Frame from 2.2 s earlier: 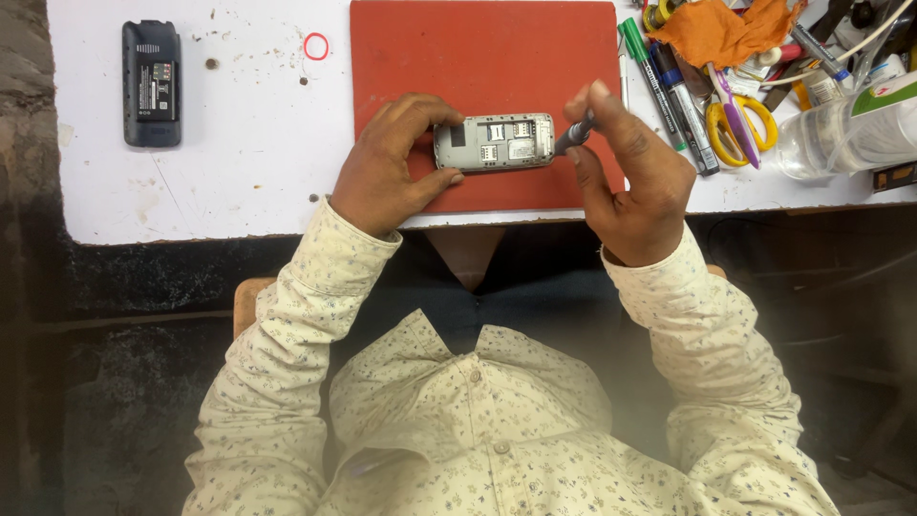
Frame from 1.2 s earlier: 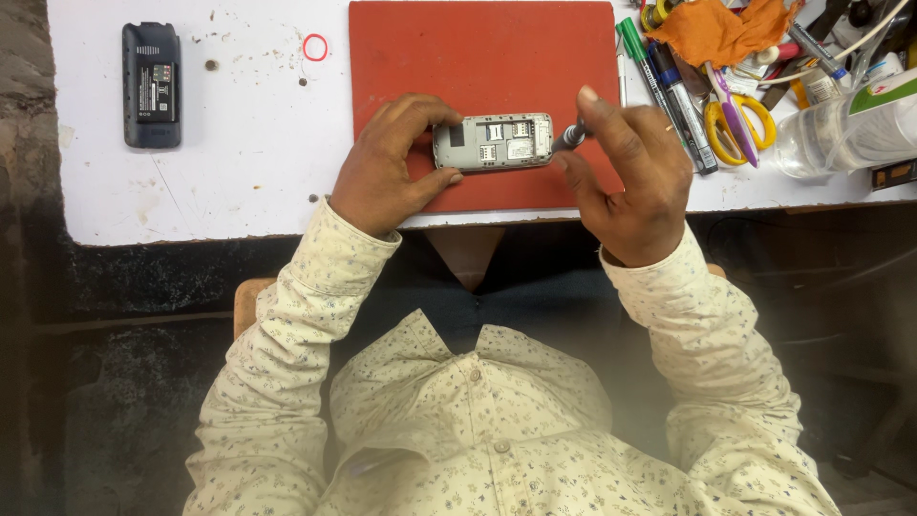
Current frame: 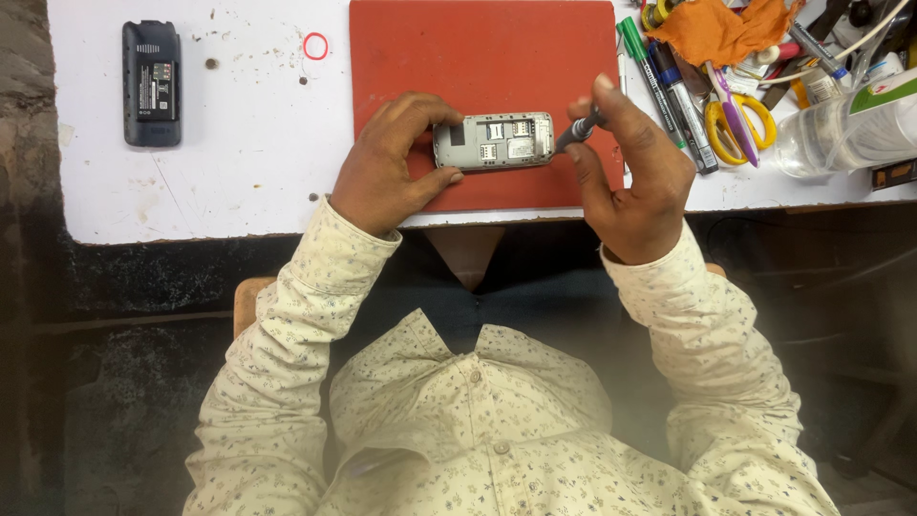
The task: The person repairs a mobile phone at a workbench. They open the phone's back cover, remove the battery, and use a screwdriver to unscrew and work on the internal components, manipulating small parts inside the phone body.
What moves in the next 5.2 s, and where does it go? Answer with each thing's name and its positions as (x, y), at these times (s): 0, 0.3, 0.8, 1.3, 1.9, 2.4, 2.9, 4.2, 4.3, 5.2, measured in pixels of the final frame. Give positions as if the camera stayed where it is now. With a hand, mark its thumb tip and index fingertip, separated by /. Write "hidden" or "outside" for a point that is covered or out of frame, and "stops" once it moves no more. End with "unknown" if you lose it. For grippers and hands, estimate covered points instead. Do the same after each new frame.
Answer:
grey precision screwdriver: (579, 129) (578, 131) (581, 126) (575, 135) (590, 131) (621, 118) (626, 111) (588, 92) (582, 86) (630, 82)
right hand: (568, 143)/(600, 80) (566, 146)/(597, 87) (570, 144)/(606, 82) (556, 153)/(588, 97) (569, 146)/(617, 84) (596, 132)/(677, 74) (600, 125)/(689, 78) (566, 107)/(618, 43) (558, 100)/(608, 34) (632, 82)/(701, 24)

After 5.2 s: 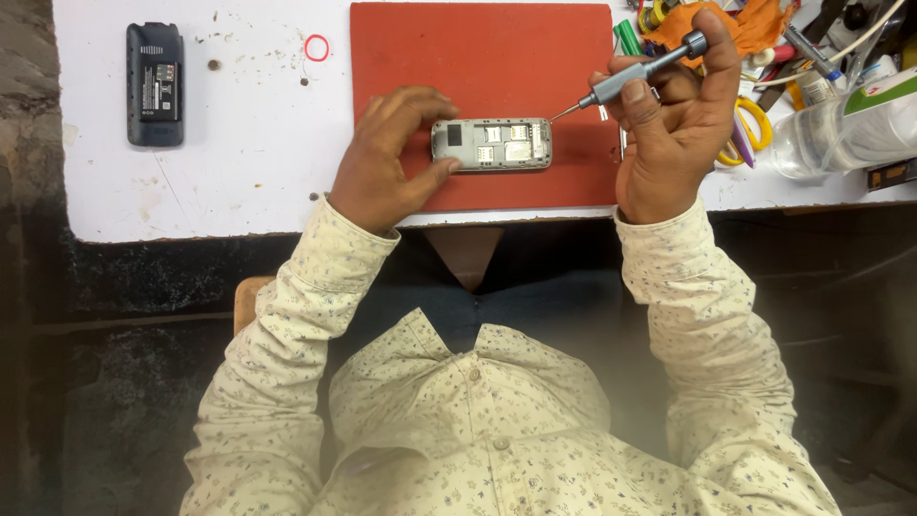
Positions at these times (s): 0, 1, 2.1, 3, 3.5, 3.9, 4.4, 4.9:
grey precision screwdriver: (628, 80) (630, 90) (629, 117) (638, 105) (638, 106) (630, 99) (630, 100) (629, 88)
left hand: (457, 163)/(452, 116) (531, 130)/(536, 132) (540, 133)/(533, 132) (536, 134)/(535, 130) (538, 131)/(535, 129) (535, 129)/(531, 127) (539, 133)/(533, 112) (450, 175)/(417, 96)
right hand: (630, 80)/(697, 24) (629, 97)/(710, 30) (605, 130)/(713, 84) (626, 115)/(735, 62) (623, 109)/(739, 68) (608, 115)/(723, 60) (611, 112)/(723, 70) (606, 99)/(710, 53)

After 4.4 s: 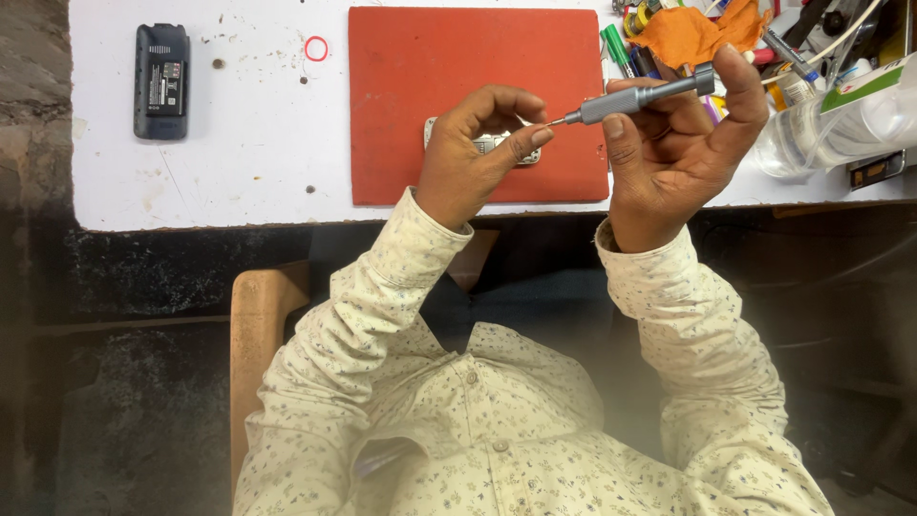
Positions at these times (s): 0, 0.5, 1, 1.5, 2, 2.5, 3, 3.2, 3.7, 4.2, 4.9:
grey precision screwdriver: (630, 100) (629, 88) (605, 101) (594, 106) (583, 104) (573, 82) (570, 77) (569, 81) (568, 76) stops
left hand: (542, 133)/(535, 114) (454, 177)/(422, 99) (454, 184)/(436, 120) (454, 185)/(437, 120) (455, 184)/(438, 122) (459, 182)/(439, 121) stops
right hand: (612, 112)/(720, 70) (606, 100)/(707, 52) (590, 117)/(652, 64) (583, 120)/(639, 76) (572, 118)/(620, 68) (563, 97)/(602, 35) (553, 98)/(591, 27) (559, 96)/(587, 32) (556, 92)/(585, 25) (556, 91)/(580, 18) (559, 89)/(579, 16)

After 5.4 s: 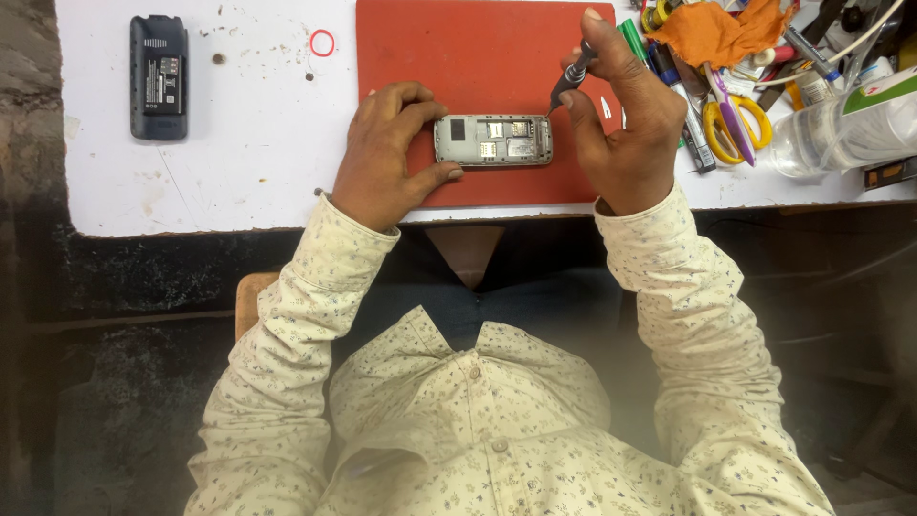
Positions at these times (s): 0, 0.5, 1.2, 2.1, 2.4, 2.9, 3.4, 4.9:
grey precision screwdriver: (573, 73) (575, 69) (575, 70) (576, 66) (573, 71) (600, 73) (630, 72) hidden
right hand: (569, 90)/(595, 17) (564, 90)/(597, 20) (569, 84)/(602, 13) (558, 91)/(595, 17) (559, 91)/(595, 18) (580, 91)/(634, 29) (607, 89)/(693, 26) unknown

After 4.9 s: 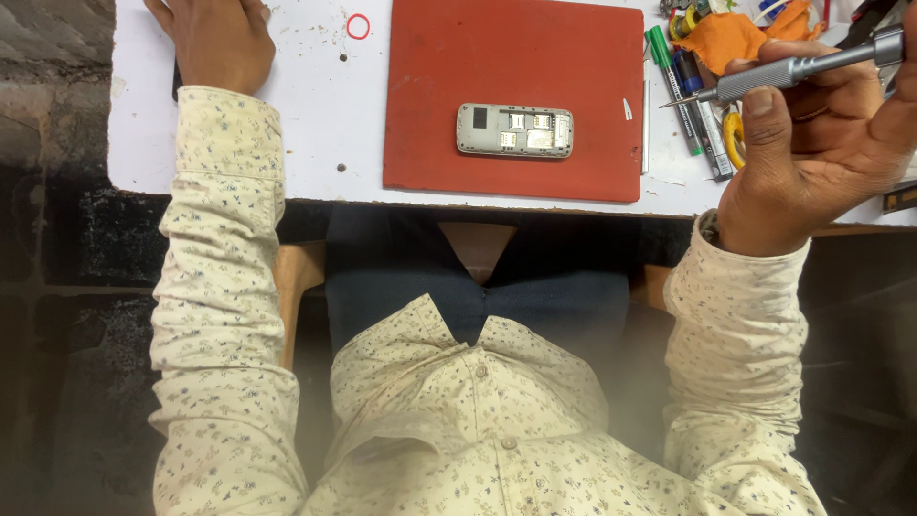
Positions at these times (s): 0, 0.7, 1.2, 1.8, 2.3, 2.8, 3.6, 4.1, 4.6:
grey precision screwdriver: hidden (779, 74) (768, 72) (694, 98) (679, 121) (685, 122) (690, 109) (687, 102) (686, 101)

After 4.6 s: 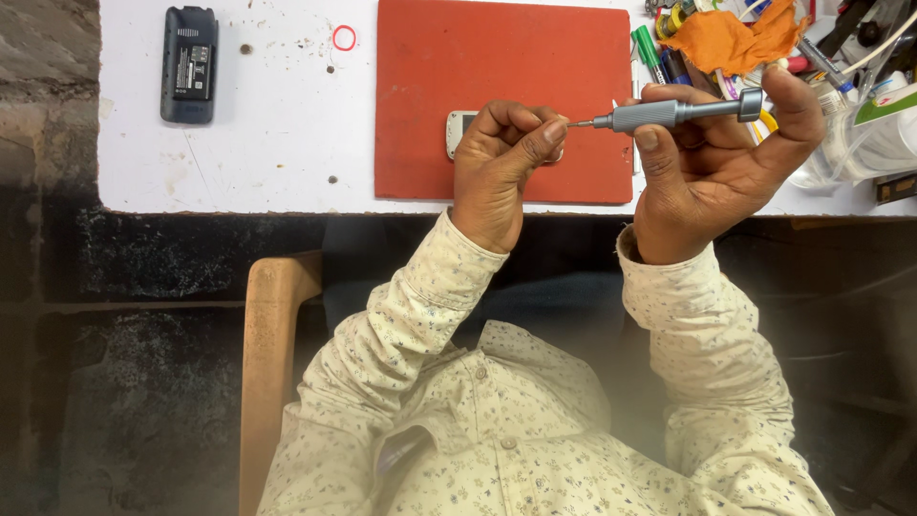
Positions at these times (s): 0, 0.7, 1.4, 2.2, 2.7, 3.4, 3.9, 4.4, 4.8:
grey precision screwdriver: (663, 115) (661, 123) (565, 153) (542, 154) (537, 154) (508, 140) (500, 136) (499, 129) (498, 140)
opened silver phone body: (503, 136) (503, 136) (529, 142) (529, 145) (529, 145) (523, 152) stops
left hand: (551, 126)/(534, 123) (507, 173)/(481, 89) (516, 175)/(501, 106) (517, 175)/(504, 107) (515, 174)/(504, 110) (510, 171)/(505, 117) (497, 166)/(502, 120) stops
right hand: (641, 121)/(758, 95) (645, 130)/(742, 109) (554, 166)/(616, 139) (532, 168)/(578, 135) (527, 169)/(567, 139) (507, 152)/(521, 109) (506, 154)/(514, 109) (492, 154)/(506, 100) (491, 157)/(501, 109)

